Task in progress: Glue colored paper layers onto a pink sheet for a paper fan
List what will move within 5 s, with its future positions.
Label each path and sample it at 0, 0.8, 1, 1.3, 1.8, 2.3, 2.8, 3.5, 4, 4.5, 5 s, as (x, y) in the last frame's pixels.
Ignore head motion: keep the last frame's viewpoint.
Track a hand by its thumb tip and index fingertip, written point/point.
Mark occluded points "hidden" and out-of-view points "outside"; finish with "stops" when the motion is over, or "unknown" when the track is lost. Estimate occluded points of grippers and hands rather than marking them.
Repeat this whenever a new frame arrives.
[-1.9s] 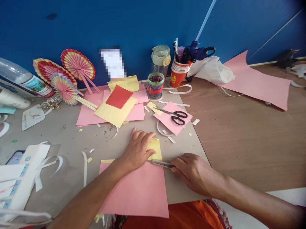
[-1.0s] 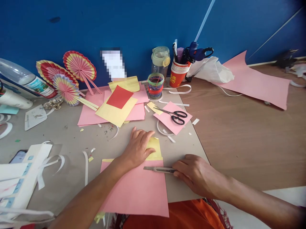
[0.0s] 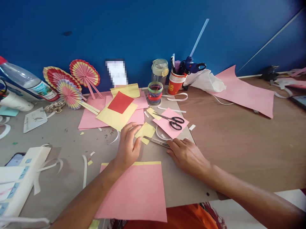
pink sheet with yellow border: (135, 191) (132, 192) (132, 189) (138, 183) (143, 183) (144, 182) (150, 167) stops
left hand: (139, 136)/(142, 127) (135, 134)/(136, 124) (129, 129)/(129, 119) (123, 158)/(129, 149) (130, 182)/(136, 170) (120, 163)/(130, 166) (123, 131)/(127, 128) (135, 148)/(145, 149) (140, 149)/(144, 155) (137, 150)/(146, 152) (134, 148)/(144, 150)
right hand: (170, 148)/(171, 148) (151, 176)/(146, 171) (152, 171)/(145, 167) (157, 162)/(148, 161) (160, 160)/(151, 161) (159, 161)/(151, 159) (161, 159)/(151, 155) (163, 156)/(152, 149) (159, 154)/(154, 149) stops

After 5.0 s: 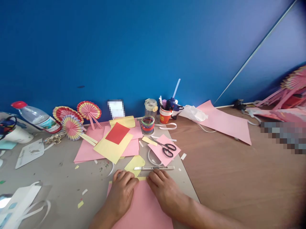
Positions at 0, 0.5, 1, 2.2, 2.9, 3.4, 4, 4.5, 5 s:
pink sheet with yellow border: (142, 205) (142, 205) (142, 205) (142, 205) (142, 205) (142, 205) (135, 207) (139, 179) (133, 177)
silver utility knife: (154, 168) (154, 168) (154, 168) (154, 168) (154, 168) (138, 166) (140, 172) stops
small yellow paper piece: (135, 165) (135, 165) (135, 165) (136, 141) (129, 135) (126, 137) stops
left hand: (129, 184)/(139, 186) (132, 185)/(141, 187) (121, 174)/(128, 172) (118, 171)/(123, 168) (118, 170)/(124, 169) (118, 169)/(123, 168) (118, 169)/(122, 169) (107, 166)/(114, 161) (123, 173)/(124, 162)
right hand: (154, 192)/(148, 182) (155, 188)/(151, 188) (162, 155)/(156, 156) (148, 136)/(149, 140) (136, 132)/(134, 135) (146, 173)/(144, 178) (157, 179)/(153, 180) (159, 168)/(163, 169) (150, 189)/(153, 193)

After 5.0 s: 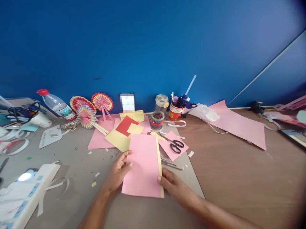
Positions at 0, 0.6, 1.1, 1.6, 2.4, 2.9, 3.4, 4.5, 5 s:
pink sheet with yellow border: (143, 166) (149, 199) (152, 198) (153, 194) stops
yellow rectangular paper: (133, 116) (133, 116) (133, 116) (133, 116) (129, 116) (130, 113) (153, 135) (147, 160) (148, 178)
red paper square: (125, 125) (125, 125) (125, 125) (125, 125) (125, 125) (125, 125) (142, 137) (118, 143) (118, 143)
left hand: (133, 161)/(133, 152) (138, 189)/(147, 184) (134, 177)/(140, 164) (131, 168)/(138, 164) (129, 169)/(137, 165) (129, 169)/(137, 166) (132, 166)/(137, 161) (121, 151)/(114, 142) (125, 158)/(129, 155)
right hand: (158, 178)/(160, 183) (160, 169)/(152, 155) (165, 169)/(156, 167) (170, 171)/(167, 173) (138, 115)/(137, 114) (140, 108)/(138, 109) (163, 130)/(159, 132) (160, 148)/(156, 151) (162, 168)/(160, 172)

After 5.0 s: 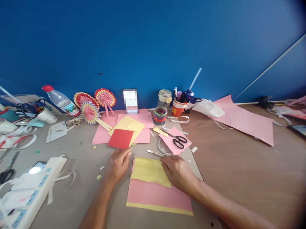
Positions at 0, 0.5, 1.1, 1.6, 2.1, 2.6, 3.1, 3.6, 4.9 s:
pink sheet with yellow border: (159, 193) (159, 193) (160, 187) (160, 188) (158, 183) (158, 177) (157, 177) (151, 170) (151, 170)
yellow rectangular paper: (151, 172) (151, 173) (153, 171) (154, 174) (153, 172) (149, 168) (148, 170) (148, 168) (149, 165)
left hand: (128, 153)/(132, 150) (135, 169)/(140, 171) (137, 191)/(149, 177) (156, 215)/(151, 183) (161, 211)/(150, 180) (158, 192)/(151, 176) (153, 194)/(151, 187) (190, 201)/(178, 187) (139, 181)/(145, 178)
right hand: (165, 162)/(163, 166) (164, 164)/(164, 170) (168, 165)/(165, 168) (165, 165)/(163, 166) (166, 165)/(163, 165) (155, 182)/(149, 172) (154, 182)/(147, 171) (155, 176)/(148, 169) (159, 172)/(148, 163)

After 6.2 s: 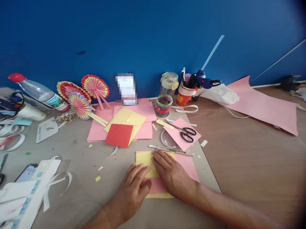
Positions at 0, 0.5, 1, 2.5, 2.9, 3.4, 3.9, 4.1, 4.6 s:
yellow rectangular paper: (153, 165) (152, 164) (153, 164) (163, 177) (163, 186) (113, 140) (123, 140) (123, 140) (90, 136)
left hand: (144, 184)/(150, 182) (143, 182)/(150, 173) (154, 189)/(149, 163) (152, 185)/(153, 177) (150, 183)/(152, 183) (106, 153)/(107, 151) (127, 157)/(122, 143) (127, 158)/(129, 148) (148, 160)/(151, 151)
right hand: (161, 171)/(151, 160) (161, 170)/(151, 160) (159, 172)/(150, 160) (177, 147)/(173, 148) (178, 140)/(174, 143) (178, 124)/(178, 130) (161, 207)/(153, 203) (170, 148)/(168, 150) (173, 139)/(171, 145)

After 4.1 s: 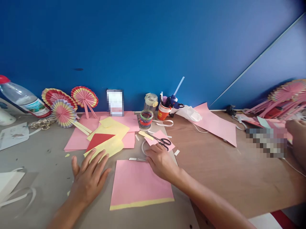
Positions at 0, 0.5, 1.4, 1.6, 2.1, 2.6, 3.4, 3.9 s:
yellow rectangular paper: (106, 148) (75, 142) (52, 147) (49, 147) (90, 130) (132, 145) (128, 134) (126, 139)
left hand: (107, 167)/(111, 156) (127, 166)/(131, 158) unknown
right hand: (149, 156)/(147, 158) (152, 149)/(150, 154) (150, 152)/(149, 155) (150, 152)/(148, 154) (149, 147)/(146, 147) (143, 136)/(136, 132) (137, 127)/(134, 124) (149, 151)/(144, 152)

